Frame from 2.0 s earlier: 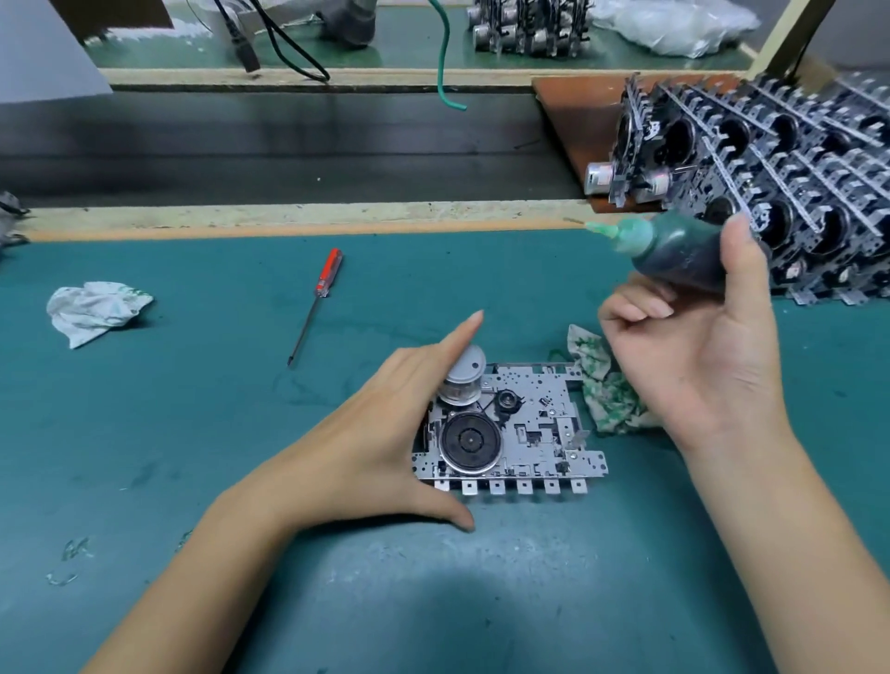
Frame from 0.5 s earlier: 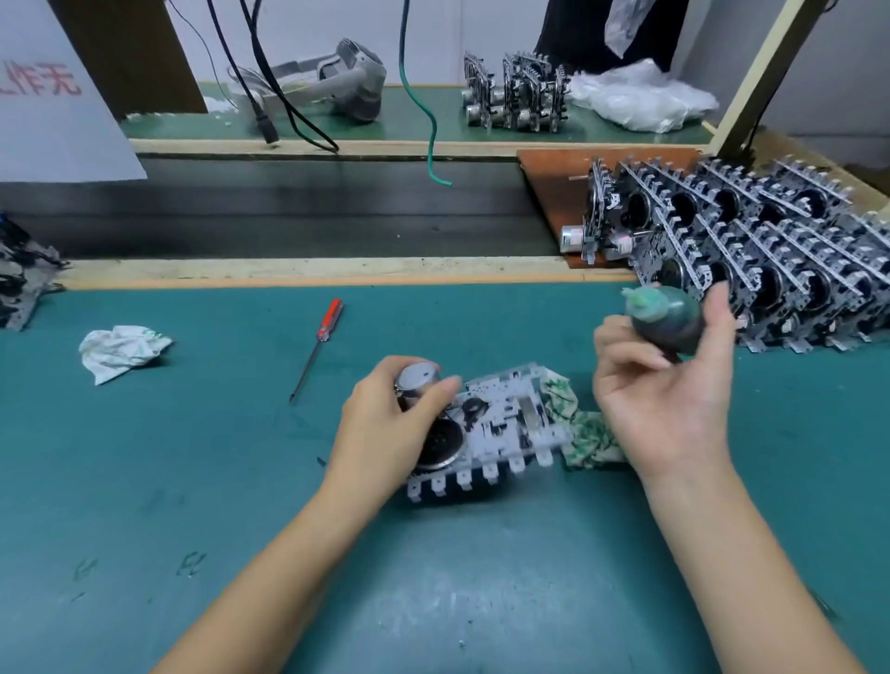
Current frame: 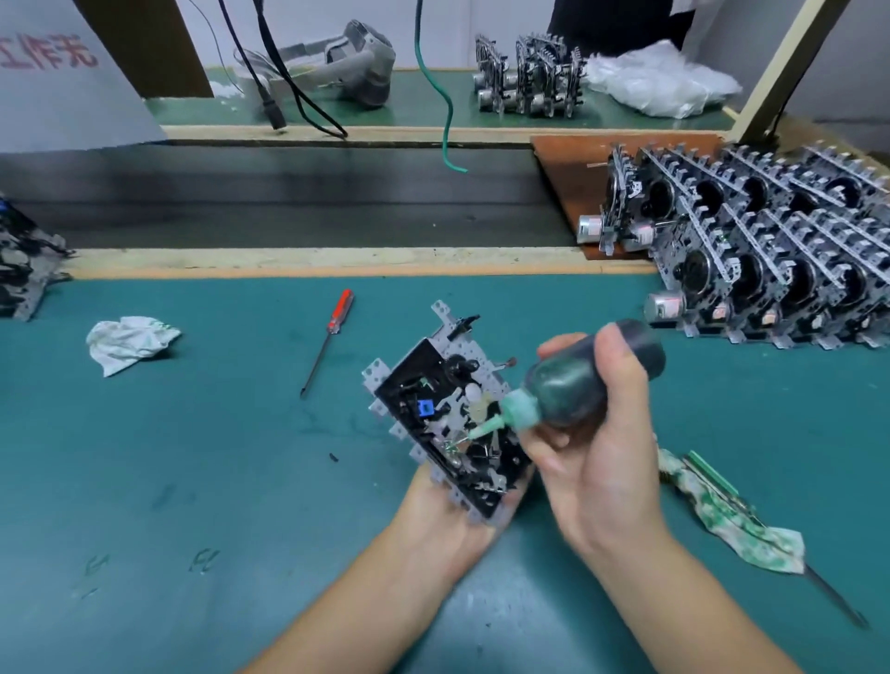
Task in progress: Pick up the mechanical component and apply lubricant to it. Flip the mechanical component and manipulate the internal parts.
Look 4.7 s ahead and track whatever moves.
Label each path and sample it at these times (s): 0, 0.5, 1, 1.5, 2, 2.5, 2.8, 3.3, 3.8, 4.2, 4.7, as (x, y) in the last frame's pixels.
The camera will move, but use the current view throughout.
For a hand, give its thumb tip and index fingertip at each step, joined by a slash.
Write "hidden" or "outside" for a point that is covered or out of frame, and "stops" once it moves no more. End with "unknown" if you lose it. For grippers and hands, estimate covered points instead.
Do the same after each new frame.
metal cassette mechanism with motor: (448, 413) (440, 417) (440, 417) (435, 411) (490, 433) (505, 449) (503, 451) (490, 453) (460, 425) (433, 405) (446, 418)
lubricant bottle with green nozzle: (577, 381) (581, 390) (574, 391) (602, 378) (633, 314) (533, 348) stops
green-handled screwdriver: (751, 514) (751, 514) (751, 514) (751, 514) (751, 514) (751, 514) (751, 514) (751, 514) (751, 514) (751, 514) (709, 438)
left hand: (543, 415)/(551, 393) (529, 422)/(526, 407) (477, 419)/(502, 408) (456, 407)/(495, 382) (469, 364)/(452, 374) (484, 427)/(479, 389) (493, 424)/(491, 386) (469, 418)/(474, 381) (364, 342)/(466, 431) (385, 334)/(500, 356) (402, 336)/(511, 386)
right hand: (596, 327)/(556, 356) (579, 349)/(556, 365) (570, 349)/(547, 370) (606, 322)/(577, 352) (675, 294)/(628, 303) (503, 366)/(536, 332) (545, 340)/(605, 296) (493, 537)/(480, 383) (489, 488)/(401, 462) (523, 411)/(532, 423) (695, 432)/(712, 428)

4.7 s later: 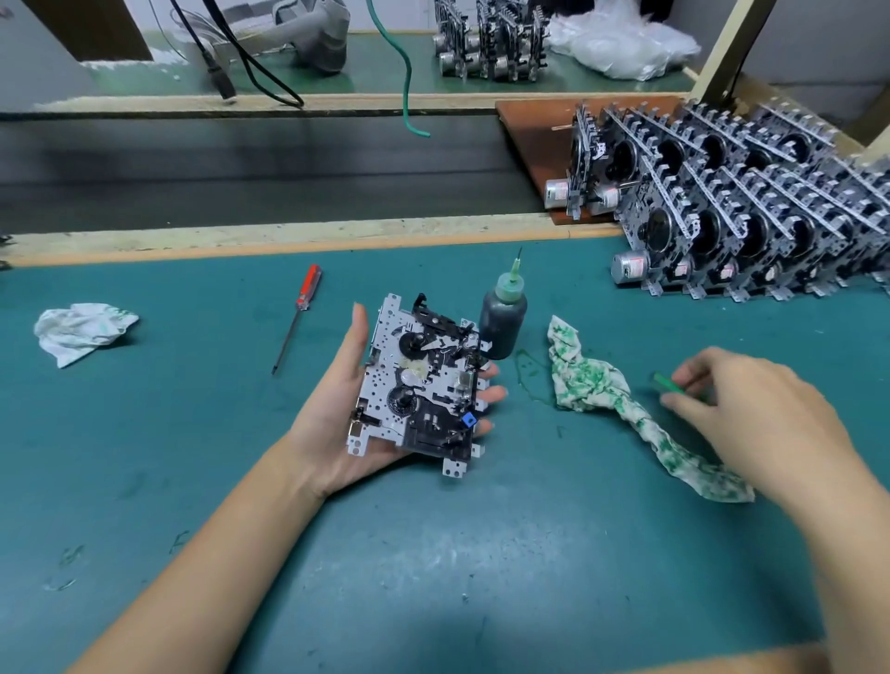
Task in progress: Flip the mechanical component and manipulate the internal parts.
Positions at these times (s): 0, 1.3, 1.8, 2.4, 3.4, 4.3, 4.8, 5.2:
metal cassette mechanism with motor: (421, 385) (422, 400) stops
green-handled screwdriver: (673, 388) (490, 388) (525, 391) (533, 440) (527, 442) (537, 451) stops
left hand: (372, 305)/(484, 350) (382, 336)/(465, 358) (389, 338)/(462, 355) (398, 333)/(474, 360) stops
right hand: (660, 384)/(675, 378) (505, 395)/(497, 383) (498, 377)/(492, 408) (462, 408)/(500, 475) (462, 402)/(486, 465) (460, 407)/(483, 470) (461, 412)/(500, 473) (462, 408)/(519, 465)

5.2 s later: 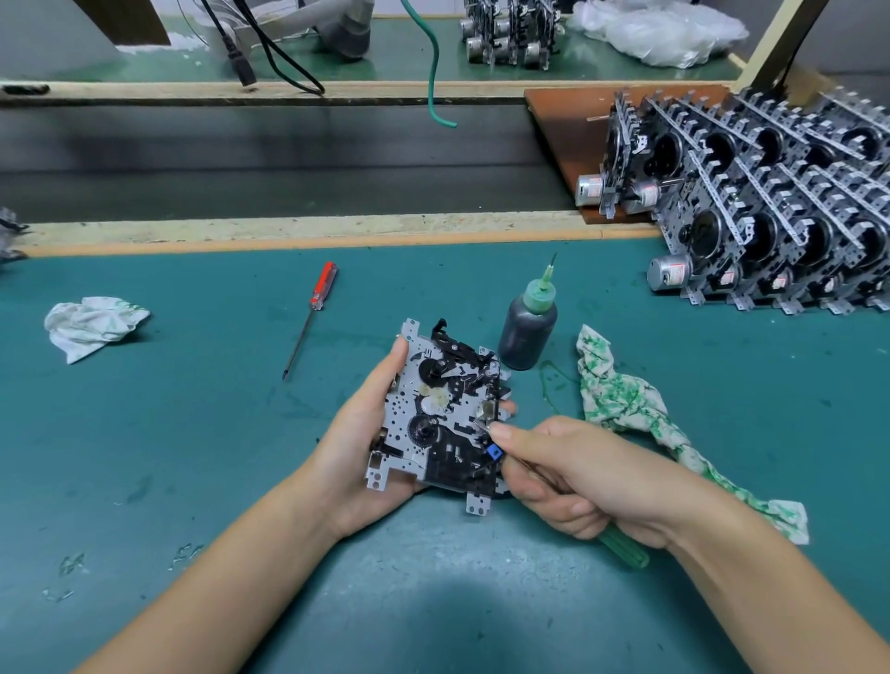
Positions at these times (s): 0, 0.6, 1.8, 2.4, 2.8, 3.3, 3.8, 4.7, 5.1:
metal cassette mechanism with motor: (441, 416) (444, 417) (448, 410) (442, 410) (444, 410) (442, 412) (441, 413) (444, 411) (438, 470)
green-handled screwdriver: (563, 492) (577, 498) (584, 468) (576, 484) (575, 483) (572, 486) (572, 492) (623, 439) (625, 430)
left hand: (411, 343)/(492, 375) (416, 341)/(495, 375) (390, 330)/(503, 369) (420, 356)/(496, 371) (420, 350)/(497, 373) (421, 349)/(494, 373) (420, 354)/(491, 372) (377, 325)/(503, 386) (446, 374)/(512, 424)
right hand: (483, 426)/(546, 496) (480, 426)/(560, 482) (514, 392)/(562, 455) (487, 425)/(546, 494) (480, 419)/(548, 504) (480, 417)/(548, 492) (481, 425)/(557, 492) (550, 366)/(557, 430) (511, 498)/(499, 395)

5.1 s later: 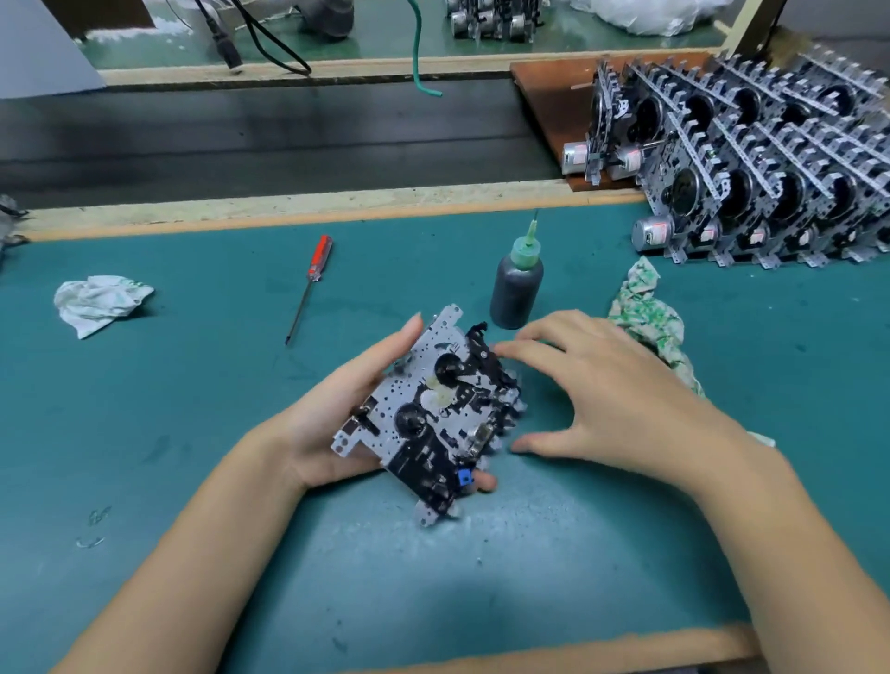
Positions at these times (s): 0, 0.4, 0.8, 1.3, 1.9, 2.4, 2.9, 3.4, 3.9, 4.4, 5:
metal cassette mechanism with motor: (434, 413) (475, 411) (475, 405) (475, 402) (476, 403) (478, 403) (480, 410) (484, 408) (486, 409) (481, 407) (490, 414)
left hand: (437, 323)/(502, 370) (432, 336)/(387, 393) (475, 489)/(390, 477) (472, 463)/(379, 473) (475, 460)/(376, 483) (485, 493)/(384, 465) (480, 487)/(384, 489) (466, 481)/(377, 482) (468, 456)/(374, 473) (482, 477)/(383, 485) (490, 521)/(393, 500)
right hand: (504, 444)/(491, 352) (509, 460)/(577, 427) (517, 445)/(575, 426) (508, 469)/(573, 442) (514, 485)/(570, 438) (517, 449)/(572, 434) (520, 455)/(579, 444) (521, 455)/(581, 443) (519, 467)/(583, 453) (512, 490)/(582, 455) (516, 467)/(589, 447)

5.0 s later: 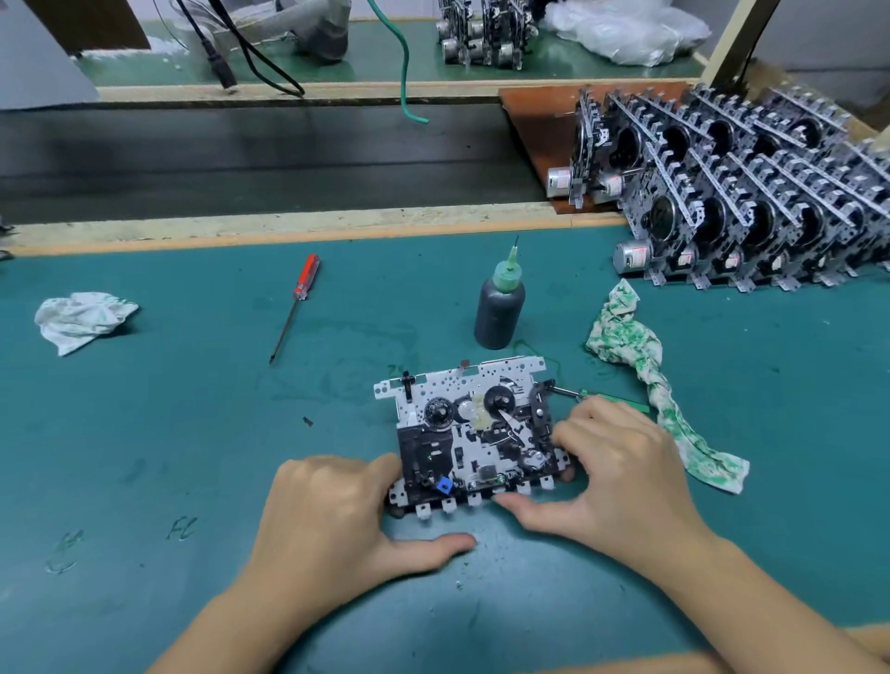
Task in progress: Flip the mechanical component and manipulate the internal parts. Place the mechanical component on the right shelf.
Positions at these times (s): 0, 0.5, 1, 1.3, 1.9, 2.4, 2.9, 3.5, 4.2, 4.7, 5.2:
metal cassette mechanism with motor: (473, 435) (463, 432) (468, 432) (466, 431) (468, 436) (443, 460) (443, 477) (458, 478) (460, 478) (457, 478) (736, 412)
left hand: (471, 544)/(375, 523) (452, 498)/(358, 515) (444, 478)/(352, 506) (463, 502)/(368, 511) (463, 515)/(364, 519) (372, 403)/(304, 482) (365, 420)/(367, 413) (479, 449)/(512, 438) (480, 444)/(510, 423) (441, 373)/(471, 393) (753, 335)/(742, 326)
right hand: (498, 489)/(571, 468) (497, 508)/(568, 483) (506, 502)/(573, 483) (504, 495)/(569, 482) (503, 489)/(569, 472) (523, 420)/(553, 503) (484, 518)/(502, 437) (475, 503)/(475, 453) (514, 503)/(509, 459) (468, 459)/(534, 449) (756, 355)/(817, 397)

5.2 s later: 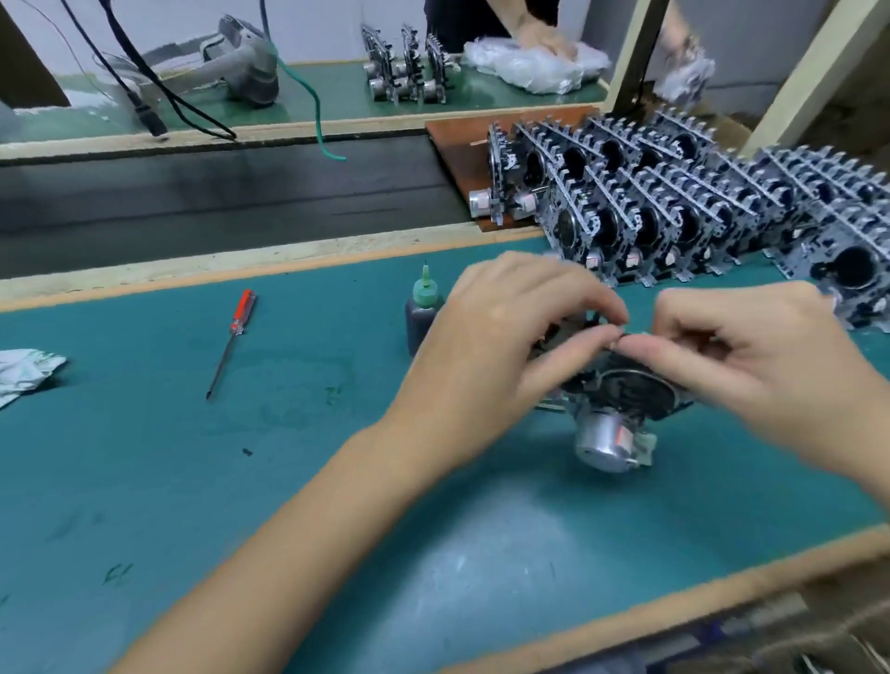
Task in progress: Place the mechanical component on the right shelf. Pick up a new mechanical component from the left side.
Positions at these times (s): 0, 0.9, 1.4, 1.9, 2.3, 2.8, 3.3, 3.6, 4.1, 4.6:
metal cassette mechanism with motor: (612, 389) (829, 306) hidden hidden hidden hidden hidden hidden hidden hidden
metal cassette mechanism with motor: hidden hidden hidden hidden hidden outside outside (335, 385) (411, 422) (412, 424)
left hand: (613, 322)/(608, 316) (791, 287)/(840, 225) (753, 252)/(764, 247) (154, 340)/(186, 358) outside outside outside (335, 474)/(346, 406) (401, 522)/(349, 336) (401, 512)/(374, 364)
right hand: (617, 339)/(676, 369) (842, 235)/(877, 270) (792, 213)/(813, 233) (140, 316)/(168, 327) outside outside outside (335, 395)/(322, 417) (466, 388)/(518, 466) (432, 374)/(515, 416)

